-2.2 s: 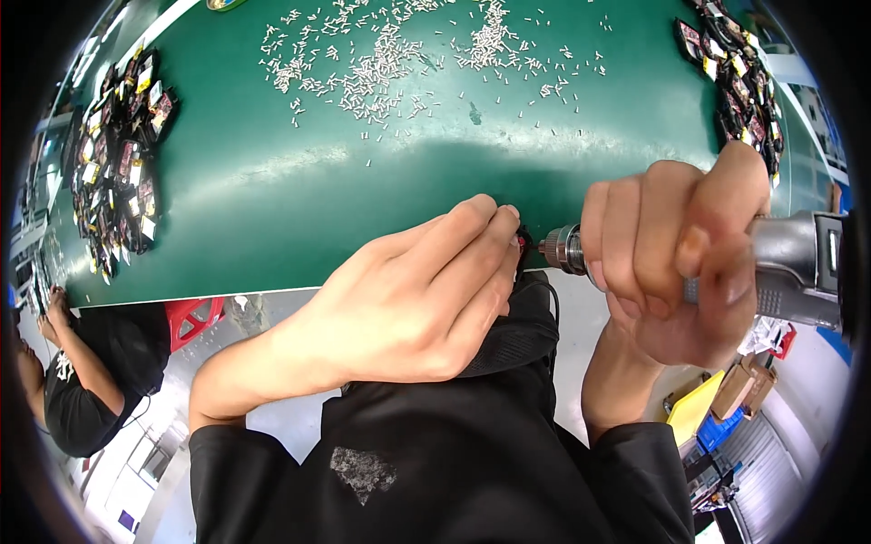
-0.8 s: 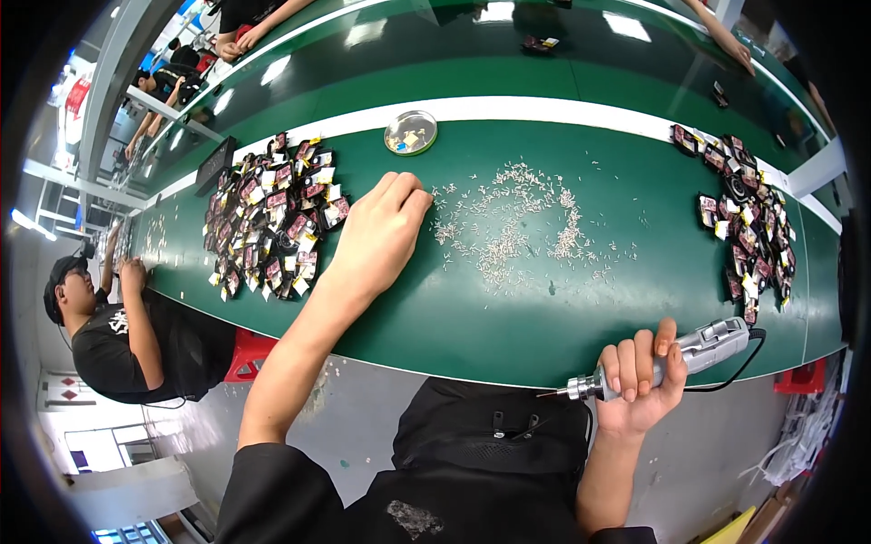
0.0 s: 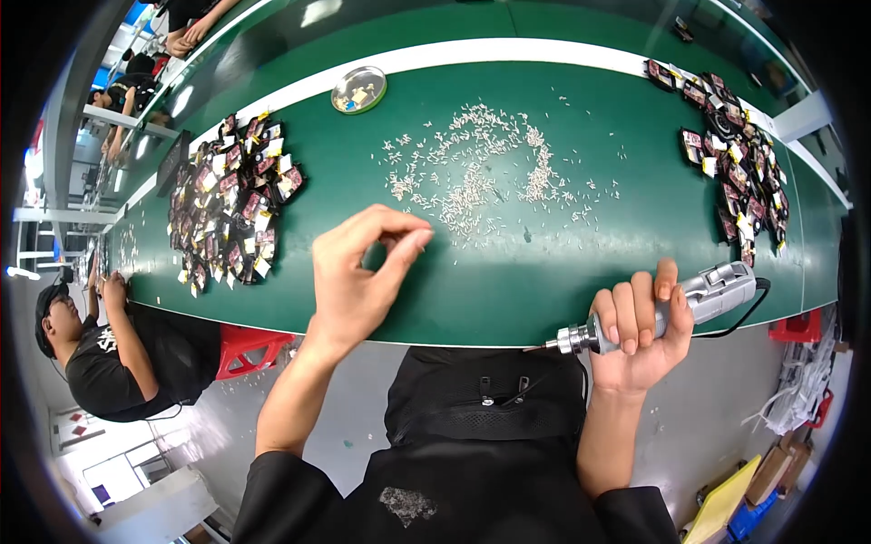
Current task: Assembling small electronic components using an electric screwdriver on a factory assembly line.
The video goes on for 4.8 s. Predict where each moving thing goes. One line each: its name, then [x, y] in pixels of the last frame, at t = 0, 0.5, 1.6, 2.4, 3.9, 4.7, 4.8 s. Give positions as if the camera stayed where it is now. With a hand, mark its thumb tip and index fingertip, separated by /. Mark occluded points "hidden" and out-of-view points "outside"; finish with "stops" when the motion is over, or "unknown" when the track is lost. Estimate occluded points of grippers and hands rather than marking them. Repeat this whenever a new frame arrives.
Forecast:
silver electric screwdriver: [656, 316] [654, 349] [661, 352] [671, 330] [635, 362] [618, 354] [616, 353]
small black electronic component: hidden hidden hidden hidden [540, 292] [558, 308] [559, 310]
tiny silver screw: hidden [518, 352] [532, 360] [532, 338] [499, 401] [540, 352] [546, 345]
left hand: [417, 232]/[417, 229] [507, 333]/[517, 357] [523, 350]/[525, 362] [438, 265]/[446, 245] [519, 316]/[554, 277] [521, 336]/[551, 298] [520, 338]/[550, 298]
right hand: [684, 282]/[665, 293] [742, 322]/[722, 324] [745, 323]/[727, 328] [727, 294]/[711, 299] [650, 340]/[637, 348] [585, 343]/[571, 347] [588, 347]/[577, 347]

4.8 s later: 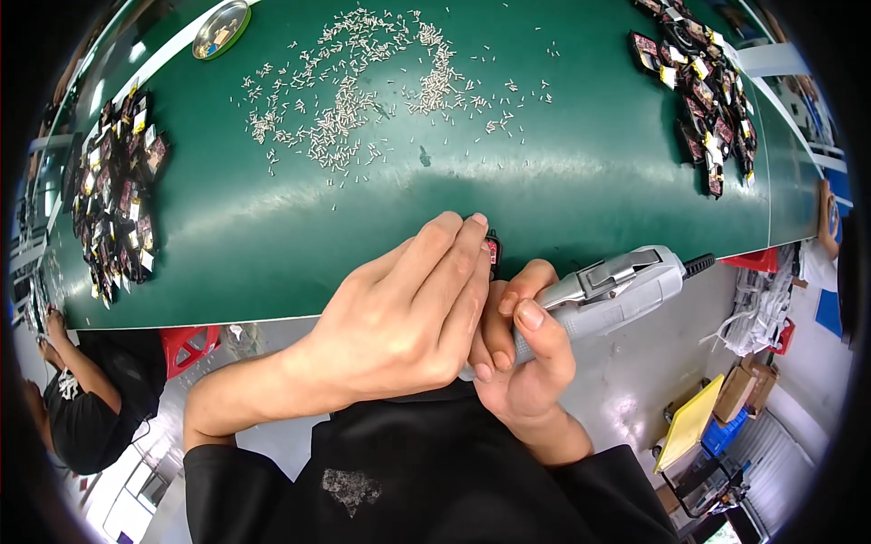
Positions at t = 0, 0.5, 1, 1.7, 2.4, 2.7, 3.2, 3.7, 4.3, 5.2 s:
silver electric screwdriver: [572, 310] [667, 267] [649, 245] [676, 254] [629, 242] [635, 250] [639, 272] [638, 302] [656, 276] [625, 229]
small black electronic component: [489, 254] [493, 264] [493, 268] [164, 213] hidden hidden hidden hidden hidden hidden
tiny silver screw: [471, 311] [504, 259] hidden hidden hidden hidden hidden hidden hidden hidden
tiny silver screw: hidden hidden hidden hidden hidden hidden [412, 302] [433, 314] [461, 288] [427, 282]
left hand: [442, 294]/[474, 241] [432, 294]/[471, 247] [436, 299]/[472, 251] [167, 232]/[144, 185] [230, 113]/[227, 90] [223, 109]/[219, 109] [380, 288]/[387, 283] [414, 310]/[429, 317] [377, 242]/[392, 222] outside
right hand: [533, 305]/[517, 304] [781, 246]/[733, 239] [732, 213]/[668, 235] [722, 235]/[694, 228] [648, 210]/[627, 220] [650, 215]/[630, 225] [699, 226]/[682, 231] [744, 259]/[723, 261] [732, 229]/[726, 229] [621, 209]/[602, 210]

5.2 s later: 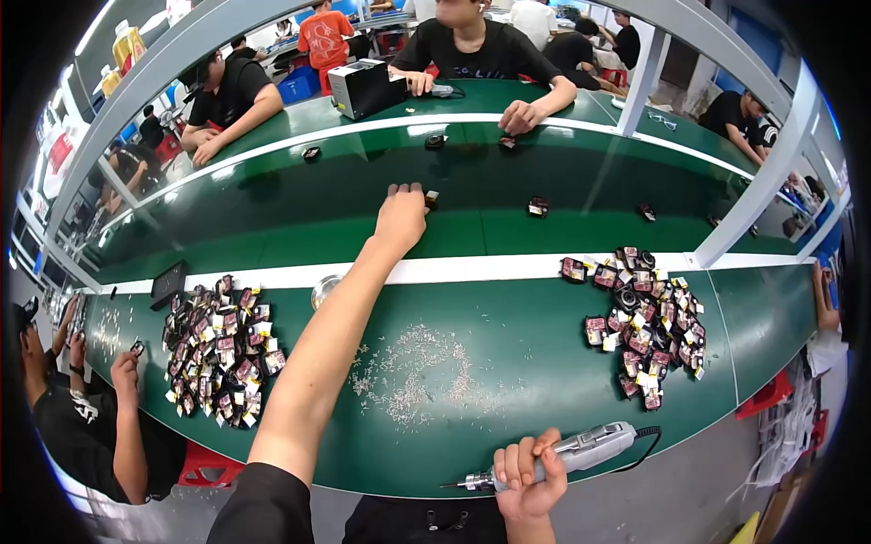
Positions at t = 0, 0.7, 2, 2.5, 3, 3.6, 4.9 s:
silver electric screwdriver: [555, 458] [545, 492] [573, 493] [554, 466] [539, 461] [572, 472] [547, 470]
small black electronic component: [429, 200] [470, 462] [485, 476] [487, 477] [486, 471] [201, 378] hidden
tiny silver screw: [442, 486] [439, 521] [487, 498] [479, 471] hidden hidden hidden
left hand: [427, 211]/[417, 191] [448, 476]/[476, 454] [453, 493]/[472, 469] [454, 496]/[473, 470] [453, 494]/[470, 467] [206, 369]/[194, 350] [387, 438]/[384, 443]
right hand: [553, 448]/[542, 450] [549, 483]/[540, 486] [618, 486]/[596, 485] [596, 444]/[567, 454] [543, 454]/[537, 459] [587, 462]/[580, 457] [569, 449]/[557, 451]

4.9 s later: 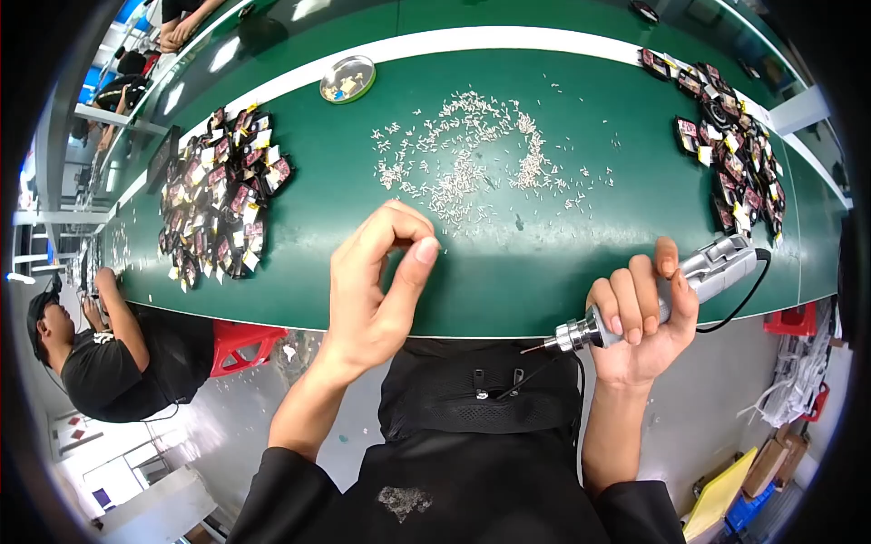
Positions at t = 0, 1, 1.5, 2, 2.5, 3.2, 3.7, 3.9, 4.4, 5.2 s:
silver electric screwdriver: [656, 299] [666, 335] [670, 313] [654, 302] [650, 290] [658, 300] [635, 348] [624, 355] [627, 346] [680, 293]
small black electronic component: hidden hidden hidden outside outside [501, 59] [565, 293] [563, 294] stops
tiny silver screw: hidden [525, 345] [538, 328] [509, 337] [507, 333] [516, 347] [501, 397] [510, 384] [533, 349] [566, 292]
left hand: [427, 242]/[423, 252] [515, 336]/[523, 352] [526, 317]/[522, 317] [405, 28]/[389, 26] [399, 8]/outside [480, 90]/[501, 48] [525, 309]/[558, 276] [523, 310]/[555, 275] [522, 329]/[545, 290] [510, 332]/[546, 294]
right hand: [685, 271]/[673, 269] [746, 306]/[732, 299] [734, 287]/[721, 273] [669, 271]/[655, 279] [654, 274]/[640, 277] [660, 280]/[646, 289] [623, 346]/[615, 347] [598, 347]/[592, 345] [606, 341]/[596, 339] [744, 261]/[706, 272]

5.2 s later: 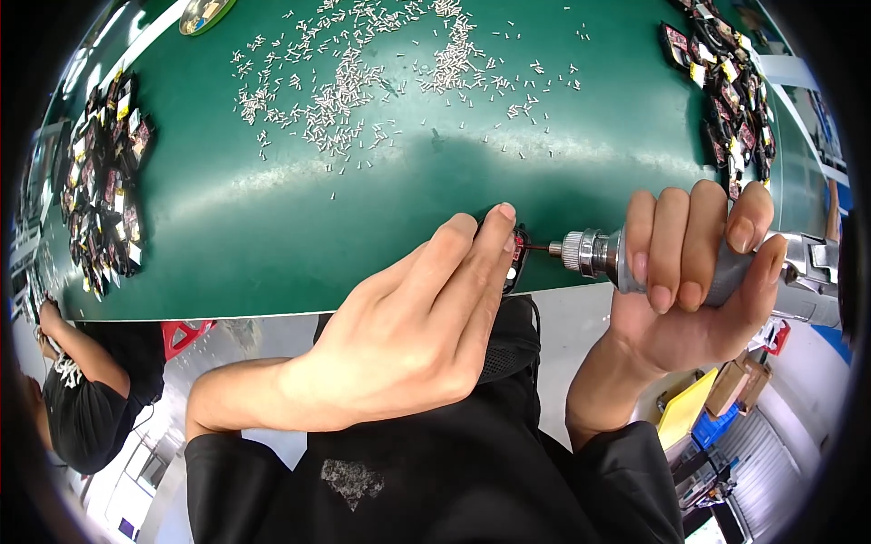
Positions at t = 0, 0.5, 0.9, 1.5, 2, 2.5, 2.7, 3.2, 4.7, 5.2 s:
silver electric screwdriver: [701, 267] [760, 246] [728, 296] [655, 243] [659, 248] [661, 254] [673, 295] [671, 338] [664, 247] [610, 333]
small black electronic component: [514, 256] [511, 253] [214, 247] hidden hidden hidden hidden hidden hidden hidden
small black electronic component: hidden hidden hidden hidden hidden hidden hidden hidden [466, 59] [479, 260]
tiny silver screw: hidden hidden hidden hidden hidden hidden [417, 286] [445, 333] [462, 327] [436, 417]
left hand: [445, 290]/[491, 239] [452, 277]/[494, 230] [256, 260]/[236, 199] [192, 101]/[184, 71] [226, 56]/[225, 43] [325, 206]/[323, 206] [396, 284]/[395, 283] [434, 322]/[444, 328] [448, 111]/[481, 16] [455, 270]/[487, 242]
right hand: [793, 246]/[745, 248] [746, 201]/[693, 209] [781, 304]/[754, 274] [681, 209]/[657, 217] [681, 217]/[660, 226] [698, 218]/[677, 224] [760, 254]/[748, 262] [789, 318]/[770, 316] [661, 238]/[644, 244] [599, 338]/[588, 343]

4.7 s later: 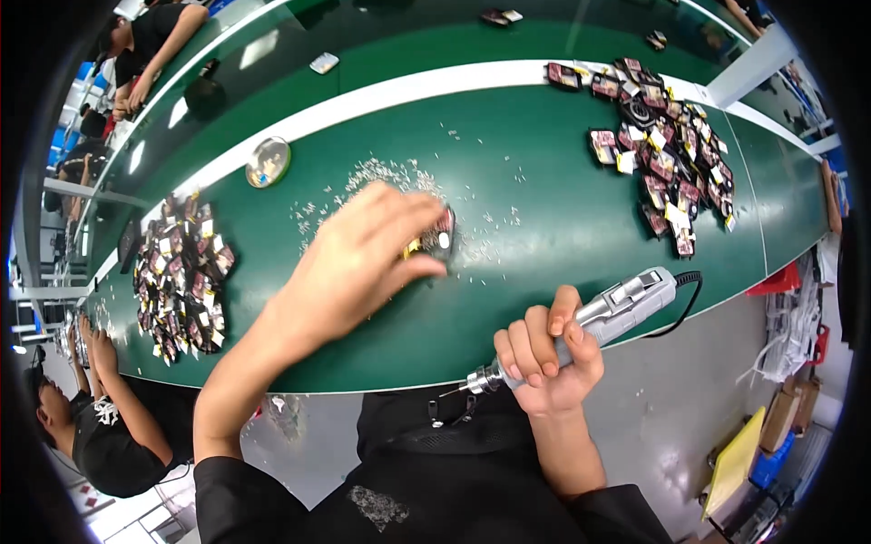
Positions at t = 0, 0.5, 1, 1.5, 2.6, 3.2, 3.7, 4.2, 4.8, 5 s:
silver electric screwdriver: [578, 330] [546, 395] [532, 390] [577, 382] [582, 349] [584, 361] [551, 390] [547, 384] [613, 393] [590, 352]
small black electronic component: [435, 234] [460, 358] [464, 349] [441, 320] hidden hidden hidden hidden hidden hidden
small black electronic component: [324, 63] [324, 63] [324, 63] [324, 63] [269, 88] [446, 295] [478, 354] [484, 344] [488, 353] [487, 354]
tiny silver screw: [441, 396] [429, 453] [434, 445] [439, 438] [447, 412] [451, 426] [433, 443] [452, 413] [477, 370] [485, 354]
left hand: [431, 267]/[439, 205] [448, 366]/[462, 347] [441, 373]/[452, 340] [423, 328]/[432, 284] [277, 95]/[267, 78] [427, 316]/[460, 267] [456, 377]/[480, 343] [454, 371]/[471, 340] [448, 380]/[468, 344] [446, 379]/[470, 343]
right hand: [575, 325]/[563, 332] [538, 399]/[530, 404] [492, 394]/[488, 391] [563, 369]/[553, 374] [568, 350]/[560, 351] [578, 359]/[568, 362] [528, 389]/[523, 391] [499, 380]/[496, 381] [671, 383]/[630, 381] [685, 328]/[629, 334]

